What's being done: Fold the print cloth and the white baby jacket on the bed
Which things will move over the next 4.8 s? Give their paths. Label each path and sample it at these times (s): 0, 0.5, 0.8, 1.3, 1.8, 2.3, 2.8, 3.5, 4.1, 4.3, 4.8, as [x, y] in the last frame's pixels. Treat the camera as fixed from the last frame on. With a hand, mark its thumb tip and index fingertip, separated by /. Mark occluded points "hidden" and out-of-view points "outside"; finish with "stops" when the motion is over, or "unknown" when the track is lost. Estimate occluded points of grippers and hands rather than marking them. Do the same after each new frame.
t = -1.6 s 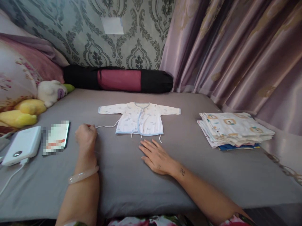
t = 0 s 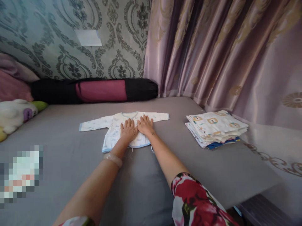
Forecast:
left hand: [137, 126]/[133, 120] [137, 126]/[132, 120] [138, 126]/[133, 121] [139, 124]/[136, 123] [148, 120]/[146, 116] [149, 121]/[146, 114] [146, 121]/[145, 115] [127, 132]/[124, 126] stops
right hand: [138, 120]/[141, 117] [147, 115]/[147, 114] [161, 116]/[163, 116] [165, 117]/[164, 115] [164, 113]/[163, 112] [164, 109]/[163, 107] [153, 109]/[152, 106] [142, 112]/[143, 109] [123, 120]/[126, 117] [126, 120]/[127, 116] [126, 121]/[126, 117]

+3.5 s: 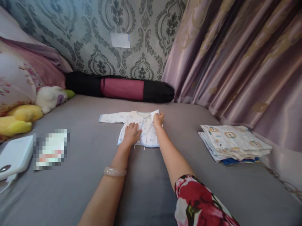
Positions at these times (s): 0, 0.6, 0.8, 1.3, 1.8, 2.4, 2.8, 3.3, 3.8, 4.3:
left hand: [140, 130]/[138, 125] [140, 131]/[139, 127] [140, 130]/[139, 125] [140, 130]/[139, 125] [140, 130]/[139, 125] [141, 130]/[139, 126] [140, 129]/[139, 124] [139, 127]/[139, 124] [137, 127]/[139, 124] [129, 124]/[132, 122]
right hand: [157, 114]/[157, 111] [138, 118]/[140, 116] [141, 119]/[141, 115] [141, 120]/[141, 116] unknown

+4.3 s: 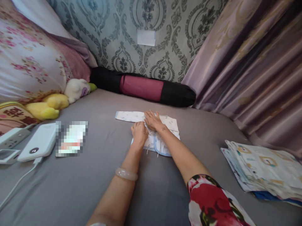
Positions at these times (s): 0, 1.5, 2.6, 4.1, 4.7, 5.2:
left hand: [144, 126]/[146, 124] [114, 124]/[112, 120] [128, 119]/[128, 116] [141, 126]/[144, 124] [143, 128]/[147, 122] [144, 128]/[147, 124]
right hand: [145, 119]/[145, 113] [118, 113]/[113, 115] [149, 109]/[143, 110] [143, 119]/[143, 115] [150, 121]/[149, 115] [150, 122]/[149, 117]

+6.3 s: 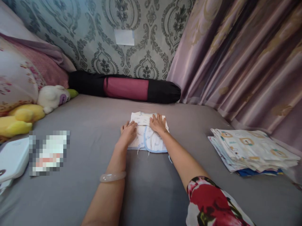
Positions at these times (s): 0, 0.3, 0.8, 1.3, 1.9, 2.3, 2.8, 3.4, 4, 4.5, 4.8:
white baby jacket with blue trim: [148, 132] [148, 132] [148, 131] [148, 132] [147, 132] [147, 132] [147, 132] [148, 134] [148, 132] [149, 123] [149, 120]
left hand: [134, 129]/[138, 125] [134, 129]/[138, 124] [133, 129]/[136, 124] [131, 126]/[134, 124] [124, 124]/[125, 123] [123, 126]/[121, 127] unknown
right hand: [151, 118]/[153, 115] [150, 118]/[152, 114] [138, 121]/[139, 116] [133, 119]/[132, 114] [154, 116]/[153, 113] [173, 135]/[171, 137] [170, 144]/[169, 139] [173, 150]/[165, 143] [170, 142]/[163, 140] [169, 122]/[164, 118] [166, 117]/[163, 115]

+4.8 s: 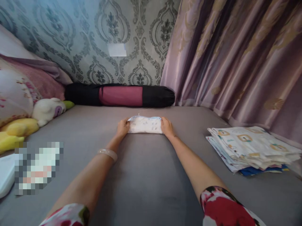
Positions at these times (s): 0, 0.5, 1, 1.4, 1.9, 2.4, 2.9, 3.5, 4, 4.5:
left hand: [129, 122]/[131, 121] [128, 119]/[127, 123] [127, 119]/[125, 121] [143, 124]/[145, 123] [141, 124]/[139, 121] [134, 124]/[130, 120] [134, 123]/[130, 119] [136, 124]/[133, 120] [141, 125]/[140, 121] [142, 124]/[143, 121]
right hand: [162, 121]/[159, 119] [163, 121]/[162, 121] [164, 119]/[162, 121] [145, 124]/[143, 121] [146, 125]/[145, 121] [152, 124]/[154, 119] [155, 122]/[158, 118] [152, 124]/[155, 120] [147, 124]/[148, 120] [145, 124]/[145, 119]

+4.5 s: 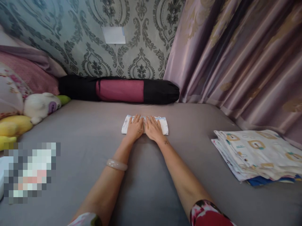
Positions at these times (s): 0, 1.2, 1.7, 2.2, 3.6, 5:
left hand: [142, 124]/[144, 119] [121, 121]/[125, 118] [120, 122]/[124, 118] [119, 122]/[122, 116] [139, 121]/[141, 118] [134, 119]/[135, 116]
right hand: [146, 124]/[146, 118] [137, 124]/[140, 119] [130, 124]/[133, 117] [123, 122]/[126, 116] [147, 123]/[147, 117] [155, 120]/[157, 118]

